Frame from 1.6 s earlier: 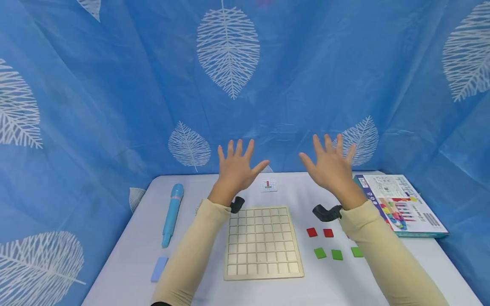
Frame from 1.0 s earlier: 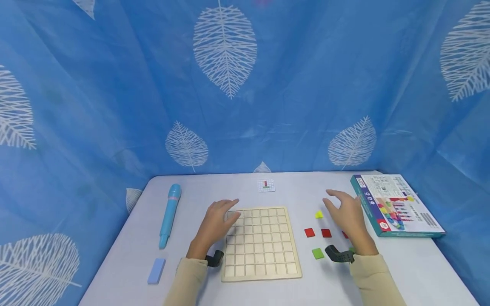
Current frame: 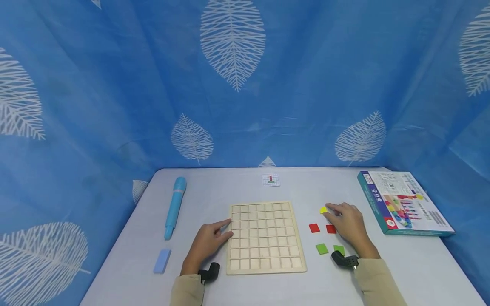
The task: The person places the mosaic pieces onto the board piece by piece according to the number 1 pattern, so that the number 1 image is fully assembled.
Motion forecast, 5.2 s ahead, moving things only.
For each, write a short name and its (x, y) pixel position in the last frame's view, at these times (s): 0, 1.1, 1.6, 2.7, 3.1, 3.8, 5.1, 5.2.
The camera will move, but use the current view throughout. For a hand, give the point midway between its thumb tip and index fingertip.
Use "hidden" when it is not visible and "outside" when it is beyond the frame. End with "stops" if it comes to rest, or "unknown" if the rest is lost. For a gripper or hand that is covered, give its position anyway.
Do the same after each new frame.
yellow triangle mosaic piece: (324, 210) (325, 207) (325, 206) (293, 205) (284, 208) (259, 213) (252, 213) (252, 213)
right hand: (328, 211) (330, 209) (330, 207) (297, 206) (287, 208) (260, 213) (254, 214) (254, 214)

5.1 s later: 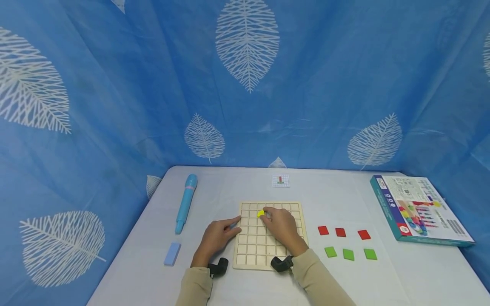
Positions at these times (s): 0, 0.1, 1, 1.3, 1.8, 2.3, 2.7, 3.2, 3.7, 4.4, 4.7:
red square mosaic piece: (323, 230) (323, 230) (323, 230) (323, 230) (323, 230) (323, 230) (323, 230) (323, 230) (323, 230) (322, 225) (312, 222)
right hand: (263, 214) (263, 214) (265, 213) (279, 202) (304, 198) (330, 222) (329, 228) (326, 230) (326, 232) (324, 226) (314, 225)

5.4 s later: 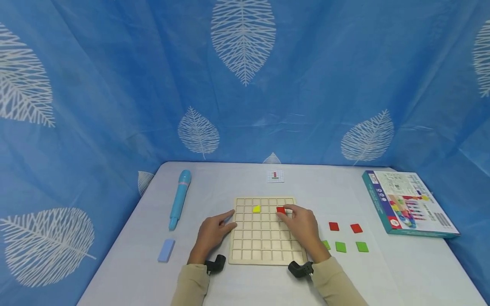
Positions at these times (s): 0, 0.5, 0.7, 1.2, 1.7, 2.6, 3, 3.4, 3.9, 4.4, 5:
red square mosaic piece: (281, 210) (267, 207) stops
right hand: (281, 212) (268, 208) (265, 210) (265, 210) (266, 210) (297, 213) (321, 221) (333, 224) stops

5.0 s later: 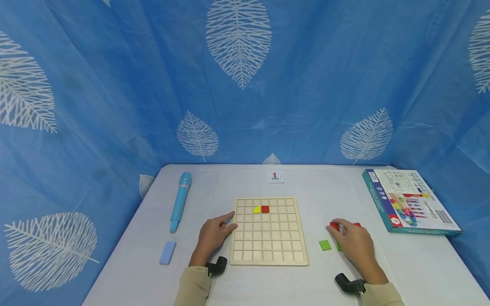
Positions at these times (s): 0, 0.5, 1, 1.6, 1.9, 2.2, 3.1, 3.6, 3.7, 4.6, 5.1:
red square mosaic piece: (335, 226) (335, 225) (333, 231) (333, 231) (333, 230) (329, 226) (292, 223) (276, 220) (273, 219) (265, 218) (266, 218)
right hand: (333, 227) (333, 227) (336, 232) (339, 236) (338, 233) (333, 229) (296, 224) (279, 221) (277, 220) (269, 219) (270, 220)

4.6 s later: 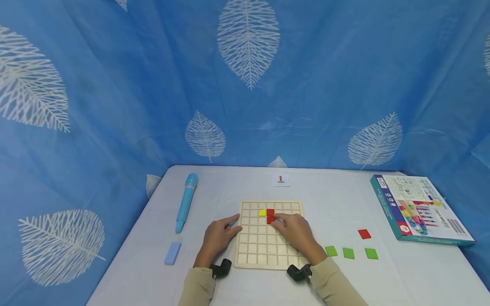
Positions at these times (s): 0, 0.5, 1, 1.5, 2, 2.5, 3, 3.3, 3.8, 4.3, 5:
red square mosaic piece: (364, 234) (364, 234) (364, 234) (364, 234) (364, 234) (364, 234) (364, 233) (365, 233) (365, 233) (358, 230) (337, 220)
right hand: (274, 221) (275, 223) (303, 218) (346, 232) (366, 238) (372, 241) (374, 241) (375, 241) (376, 240) (367, 236) (344, 225)

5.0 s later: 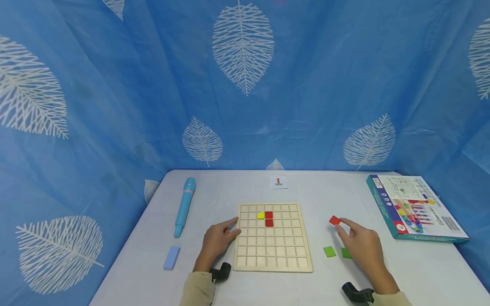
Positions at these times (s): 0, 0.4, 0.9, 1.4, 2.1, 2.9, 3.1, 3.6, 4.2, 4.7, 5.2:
red square mosaic piece: (335, 221) (315, 220) (297, 223) (280, 225) (271, 231) stops
right hand: (342, 225) (322, 223) (302, 226) (284, 228) (275, 233) (274, 232) (275, 232) (290, 229) (322, 241) (329, 252) (332, 253)

